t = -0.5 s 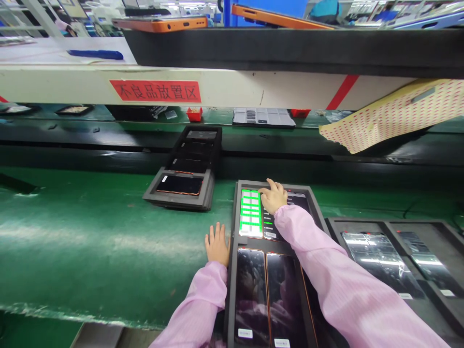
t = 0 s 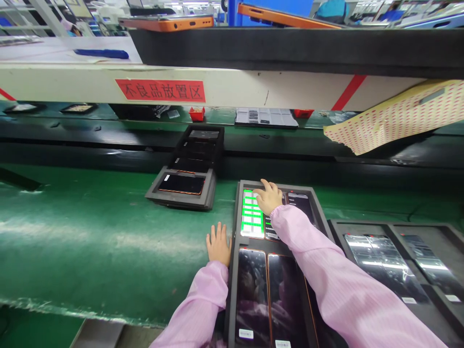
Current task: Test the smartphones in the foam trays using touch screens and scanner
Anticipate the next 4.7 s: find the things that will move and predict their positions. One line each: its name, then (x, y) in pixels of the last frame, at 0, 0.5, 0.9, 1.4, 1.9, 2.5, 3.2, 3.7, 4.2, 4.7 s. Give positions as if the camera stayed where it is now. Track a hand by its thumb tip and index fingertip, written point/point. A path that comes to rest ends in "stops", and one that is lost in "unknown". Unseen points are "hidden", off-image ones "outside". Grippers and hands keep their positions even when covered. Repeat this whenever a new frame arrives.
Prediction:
right hand: (259, 196)/(252, 193) (250, 201)/(243, 197) (250, 217)/(243, 212) (257, 236)/(247, 233) (270, 242)/(258, 237) (266, 239)/(254, 234) (261, 208)/(251, 203) (267, 196)/(259, 186) (296, 243)/(284, 233) (312, 239)/(300, 227)

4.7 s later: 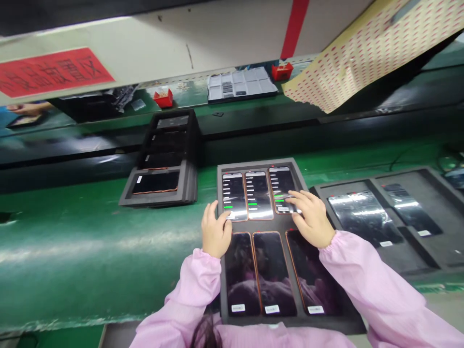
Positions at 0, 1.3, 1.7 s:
left hand: (226, 220)/(230, 212) (237, 198)/(239, 191) (227, 169)/(230, 172)
right hand: (294, 212)/(283, 202) (259, 194)/(257, 191) (273, 178)/(266, 178)

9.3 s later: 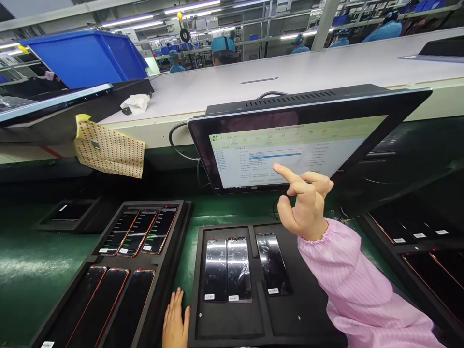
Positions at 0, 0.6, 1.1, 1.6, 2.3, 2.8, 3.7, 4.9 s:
right hand: (288, 197)/(291, 200) (288, 193)/(291, 197) (288, 197)/(290, 200) (282, 198)/(285, 200) (282, 198)/(289, 202) (275, 208)/(273, 215) (245, 211)/(241, 215) (238, 201)/(235, 205)

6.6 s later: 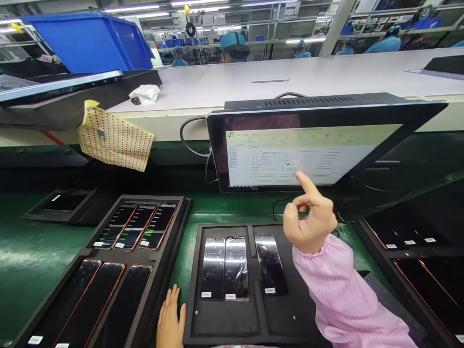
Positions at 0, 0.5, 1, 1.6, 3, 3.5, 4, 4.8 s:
right hand: (291, 203)/(296, 204) (286, 206)/(289, 209) (241, 201)/(239, 201) (244, 201)/(241, 201) (245, 202)/(242, 204) (242, 198)/(237, 197) (244, 201)/(240, 202) (244, 204)/(241, 206)

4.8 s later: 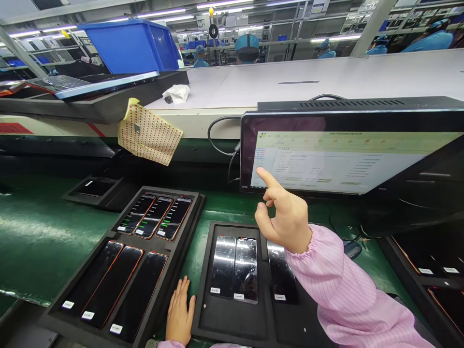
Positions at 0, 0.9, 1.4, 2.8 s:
left hand: (190, 298)/(189, 280) (190, 299)/(189, 280) (190, 299)/(189, 279) (188, 289)/(190, 279)
right hand: (265, 204)/(265, 206) (268, 206)/(265, 207) (267, 207)/(265, 210) outside

